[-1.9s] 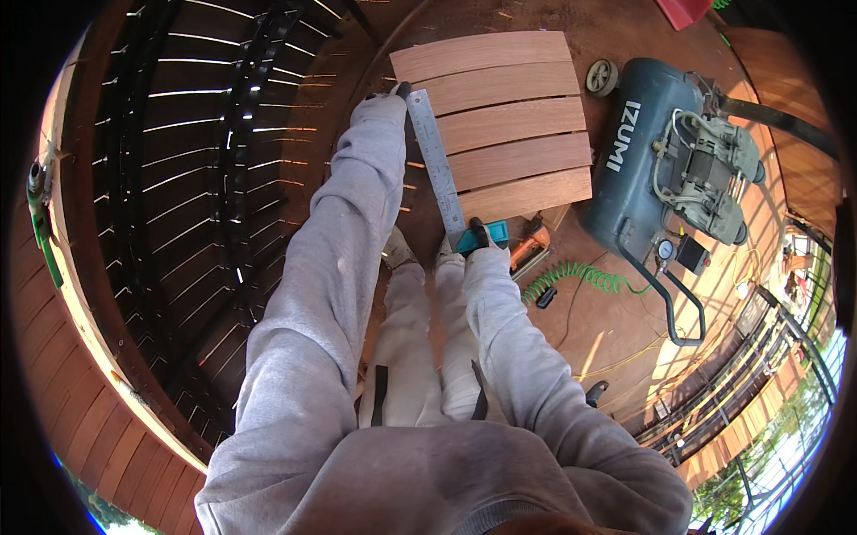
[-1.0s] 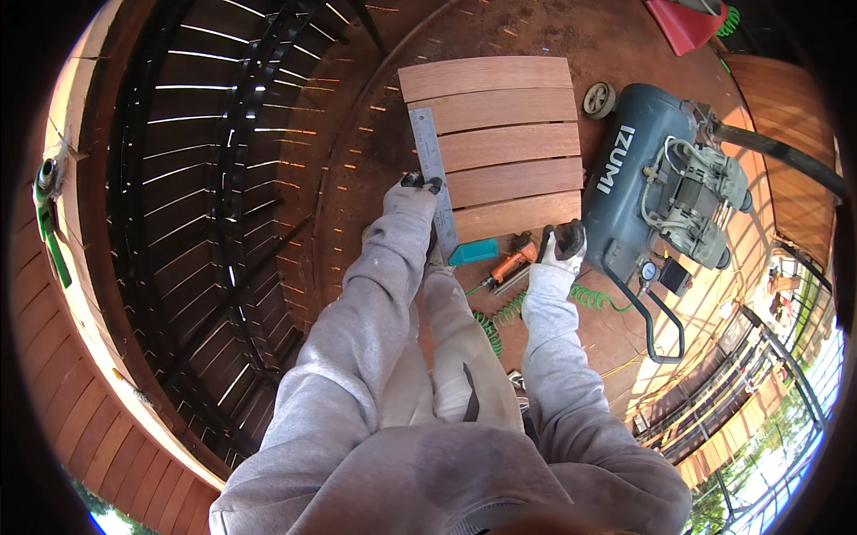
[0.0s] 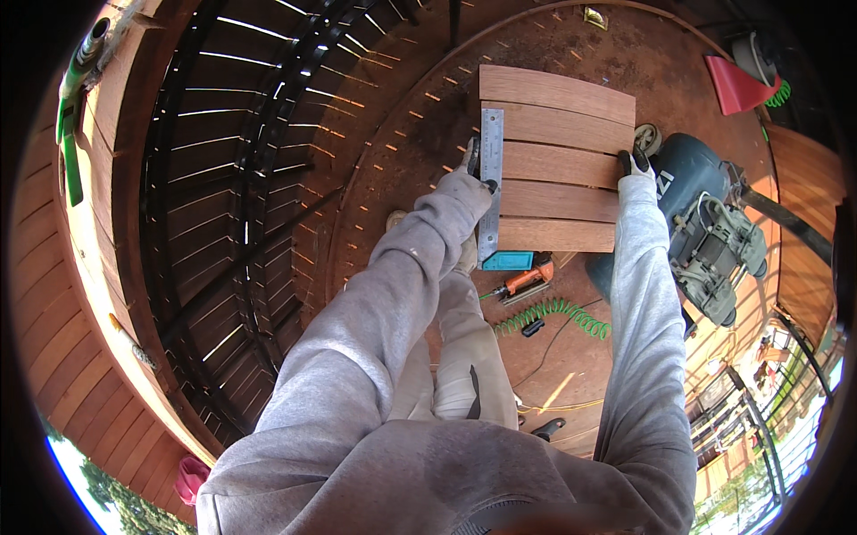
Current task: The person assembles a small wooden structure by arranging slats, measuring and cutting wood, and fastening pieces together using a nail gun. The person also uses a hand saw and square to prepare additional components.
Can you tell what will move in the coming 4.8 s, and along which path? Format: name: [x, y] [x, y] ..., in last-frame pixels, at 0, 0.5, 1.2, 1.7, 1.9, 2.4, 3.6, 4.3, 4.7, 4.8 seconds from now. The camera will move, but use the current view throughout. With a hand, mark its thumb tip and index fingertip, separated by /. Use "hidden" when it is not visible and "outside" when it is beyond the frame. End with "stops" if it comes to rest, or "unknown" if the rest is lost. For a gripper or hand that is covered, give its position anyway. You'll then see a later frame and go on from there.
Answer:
steel try square with teal handle: [490, 197] [488, 197] [486, 196] [480, 196] [481, 192] [493, 188] [442, 277] [99, 405] [120, 400] [199, 448]
left hand: [486, 185]/[470, 162] [481, 186]/[465, 147] [476, 185]/[466, 161] [474, 189]/[464, 170] [474, 187]/[459, 179] [488, 182]/[473, 177] [450, 334]/[458, 319] [113, 380]/[107, 364] [129, 376]/[112, 364] [118, 409]/[100, 405]
right hand: [622, 152]/[630, 146] [620, 150]/[626, 142] [621, 150]/[630, 142] [507, 278]/[504, 274] [500, 263]/[500, 258] [523, 244]/[524, 239] [490, 328]/[486, 313] [505, 374]/[509, 376] [489, 388]/[494, 384] [506, 388]/[509, 384]

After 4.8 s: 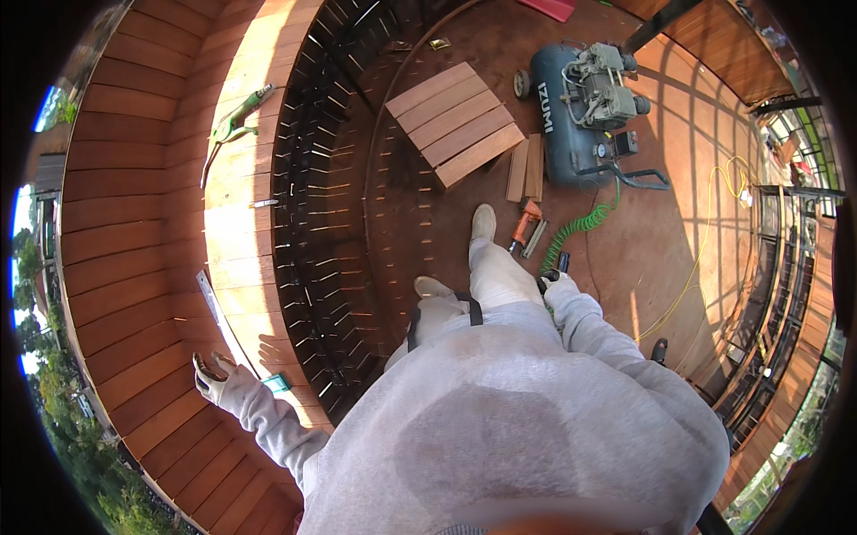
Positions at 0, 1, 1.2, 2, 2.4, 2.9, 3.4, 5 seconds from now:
left hand: [215, 356]/[197, 357] [429, 186]/[431, 187] [428, 191]/[427, 194] [427, 182]/[424, 189] [415, 161]/[413, 170] [413, 166]/[414, 175] [394, 146]/[399, 164] [399, 145]/[398, 160]
right hand: [541, 279]/[545, 279] [523, 128]/[524, 130] [522, 130]/[524, 133] [518, 128]/[519, 130] [502, 112]/[505, 113] [504, 113]/[504, 114] [489, 93]/[490, 95] [491, 96]/[488, 96]

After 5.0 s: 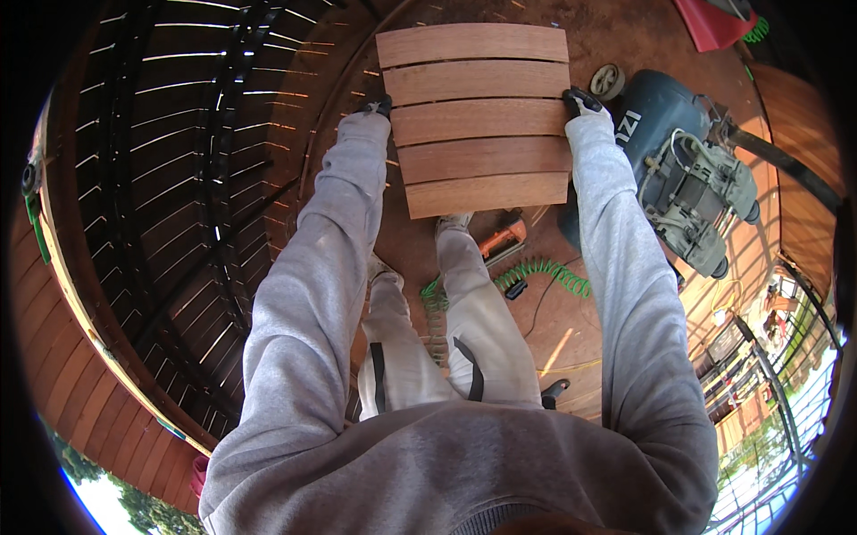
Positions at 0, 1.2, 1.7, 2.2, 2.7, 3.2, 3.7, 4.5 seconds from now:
left hand: [386, 98]/[377, 114] [394, 182]/[394, 185] [392, 186]/[390, 185] [389, 186]/[393, 181] [386, 188]/[388, 183] [386, 187]/[389, 184] [376, 149]/[384, 149] [390, 141]/[390, 142]
right hand: [571, 98]/[568, 93] [567, 176]/[567, 169] [568, 177]/[567, 169] [569, 173]/[569, 168] [569, 173]/[570, 167] [569, 173]/[570, 165] [584, 157]/[581, 153] [566, 128]/[569, 121]

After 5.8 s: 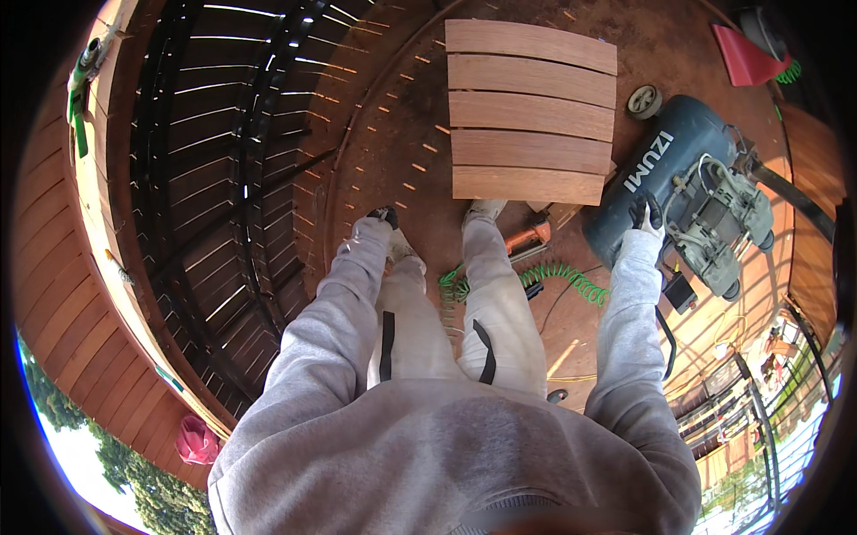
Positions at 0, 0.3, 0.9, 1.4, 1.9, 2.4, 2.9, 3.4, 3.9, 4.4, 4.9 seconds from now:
orange pneumatic nail gun: [528, 237] [528, 237] [528, 237] [542, 236] [589, 325] [634, 233] [587, 119] [505, 48] [513, 44] [500, 70] [527, 67]
left hand: [388, 217]/[384, 217] [396, 289]/[388, 286] [383, 315]/[382, 301] [386, 305]/[385, 289] [518, 235]/[525, 190] [556, 141]/[544, 97] [556, 146]/[542, 107] [562, 143]/[547, 108] unknown
right hand: [642, 202]/[642, 193] [531, 312]/[534, 308] [499, 267]/[512, 270] [517, 239]/[536, 249] [562, 334]/[569, 331] [611, 271]/[636, 237] [590, 165]/[587, 142] [524, 84]/[523, 65] [532, 78]/[534, 62] [527, 97]/[520, 76] [538, 110]/[535, 89]

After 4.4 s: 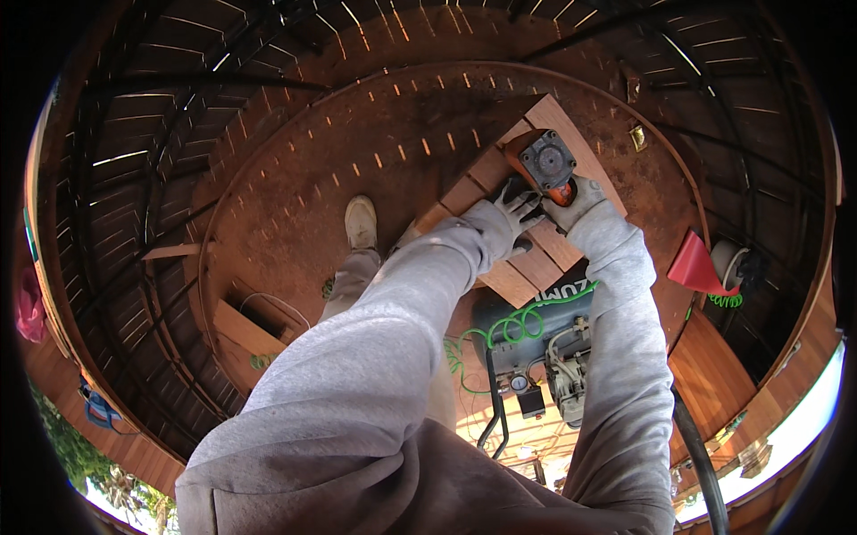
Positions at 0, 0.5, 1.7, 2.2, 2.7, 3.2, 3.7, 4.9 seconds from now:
orange pneumatic nail gun: [542, 165] [566, 184] [522, 197] [544, 216] [512, 215] [503, 226] [517, 258] [513, 327]
left hand: [528, 248]/[536, 216] [528, 245]/[536, 213] [525, 261]/[520, 240] [506, 271]/[518, 246] [475, 289]/[496, 270] [470, 290]/[481, 273] [466, 286]/[480, 265] [510, 251]/[546, 223]
right hand: [546, 204]/[552, 182] [548, 222]/[556, 203] [521, 232]/[530, 212] [518, 249]/[530, 242] [493, 248]/[506, 237] [488, 258]/[498, 245] [489, 289]/[504, 275] [476, 329]/[495, 321]

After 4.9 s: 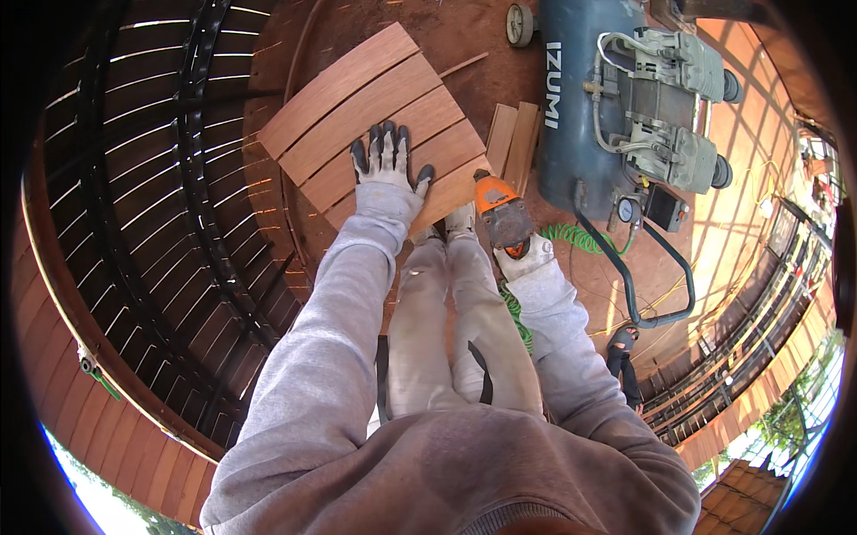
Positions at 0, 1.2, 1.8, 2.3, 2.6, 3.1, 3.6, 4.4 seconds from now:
orange pneumatic nail gun: [502, 214] [527, 291] [494, 298] [493, 298] [494, 297] [507, 290] [511, 195] [492, 140]
left hand: [430, 173]/[402, 128] [307, 171]/[289, 150] [411, 56]/[430, 46] [412, 50]/[424, 52] [407, 50]/[413, 54] [402, 89]/[367, 47] unknown
right hand: [496, 246]/[505, 217] [511, 310]/[526, 303] [480, 312]/[493, 309] [480, 314]/[492, 312] [479, 311]/[492, 310] [487, 310]/[499, 309] [488, 231]/[506, 219] [467, 154]/[467, 154]

